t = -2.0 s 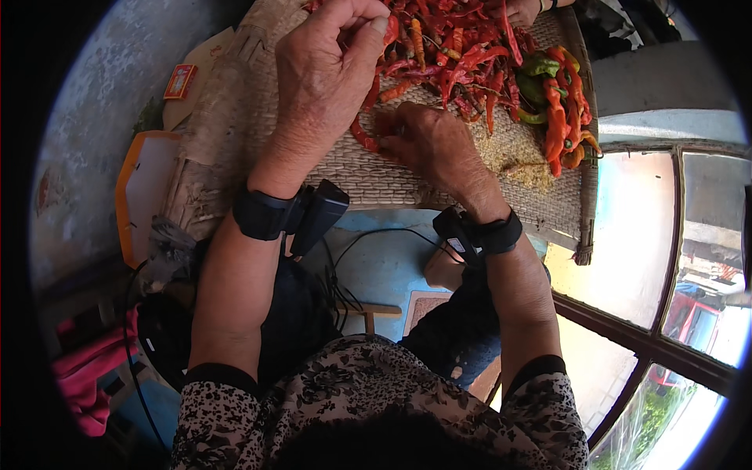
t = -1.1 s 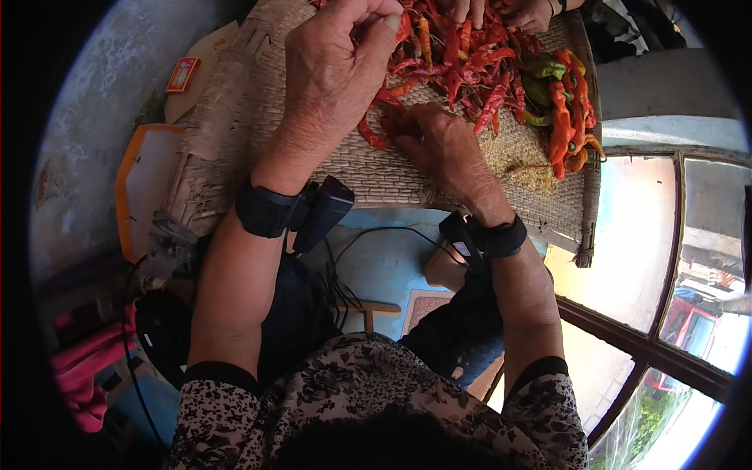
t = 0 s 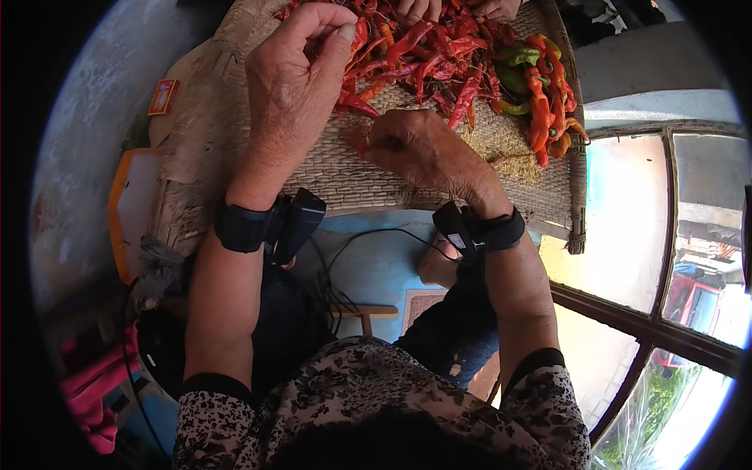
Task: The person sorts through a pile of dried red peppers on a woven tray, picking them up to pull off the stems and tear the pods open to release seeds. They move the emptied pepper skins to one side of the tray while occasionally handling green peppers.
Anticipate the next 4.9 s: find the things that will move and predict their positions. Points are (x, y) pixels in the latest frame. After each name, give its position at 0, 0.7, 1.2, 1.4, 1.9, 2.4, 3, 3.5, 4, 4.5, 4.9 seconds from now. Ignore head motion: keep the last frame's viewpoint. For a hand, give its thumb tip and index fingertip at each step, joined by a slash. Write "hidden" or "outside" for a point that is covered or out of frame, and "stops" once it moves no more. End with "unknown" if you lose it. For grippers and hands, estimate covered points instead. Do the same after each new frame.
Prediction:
bunch of dried red peppers: (437, 67) (437, 67) (437, 67) (443, 72) (379, 109) (374, 134) (408, 126) stops
long bright red pepper: hidden hidden hidden hidden (381, 138) (390, 156) stops
small red pepper: hidden hidden hidden hidden hidden hidden (452, 68) (452, 68) (432, 75) (436, 86) (439, 96)
left hand: (344, 27)/(350, 15) (368, 42)/(370, 33) (377, 57)/(378, 47) (378, 56)/(380, 50) (364, 51)/(365, 40) (363, 53)/(364, 42) (364, 56)/(364, 50) (375, 66)/(376, 58) (372, 66)/(372, 64) (376, 73)/(376, 68) (375, 77)/(376, 72)
right hand: (368, 149)/(375, 138) (514, 156)/(510, 150) (468, 92)/(481, 61) (465, 69)/(483, 50) (387, 94)/(386, 58) (398, 140)/(375, 104) (427, 108)/(427, 100) (493, 58)/(494, 48) (442, 90)/(442, 71) (442, 116)/(442, 102) (443, 107)/(454, 100)

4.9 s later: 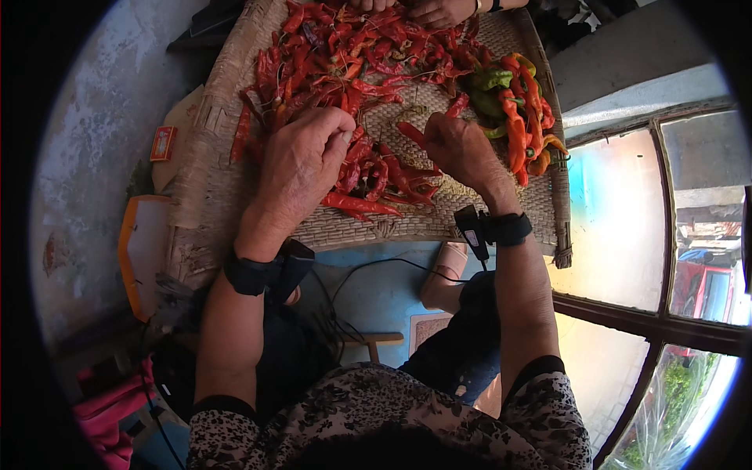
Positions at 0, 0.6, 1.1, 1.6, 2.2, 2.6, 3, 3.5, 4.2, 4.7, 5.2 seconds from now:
small red pepper: (412, 133) (398, 144) (390, 155) hidden hidden hidden hidden hidden hidden hidden hidden
right hand: (419, 142)/(429, 133) (408, 160)/(409, 151) (430, 142)/(430, 127) (432, 166)/(430, 157) (403, 143)/(403, 122) (394, 139)/(403, 124) (410, 159)/(413, 147) (442, 106)/(454, 88) (395, 156)/(383, 140) (444, 124)/(453, 115) (424, 144)/(439, 144)

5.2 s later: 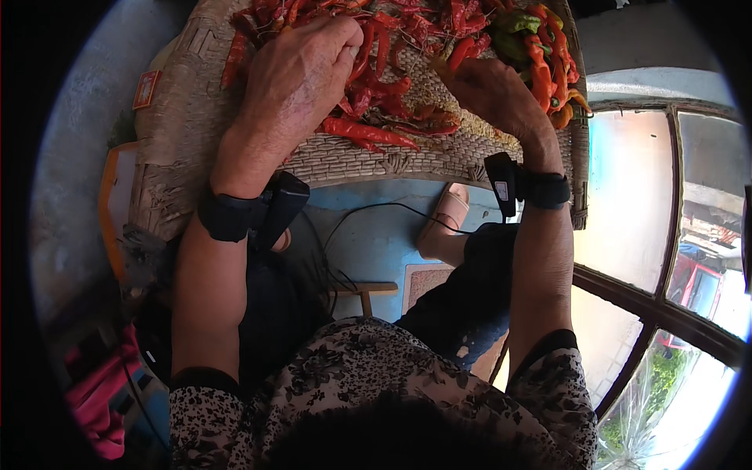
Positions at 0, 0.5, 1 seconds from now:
right hand: (443, 74)/(457, 77) (435, 105)/(427, 91) (479, 28)/(505, 1)

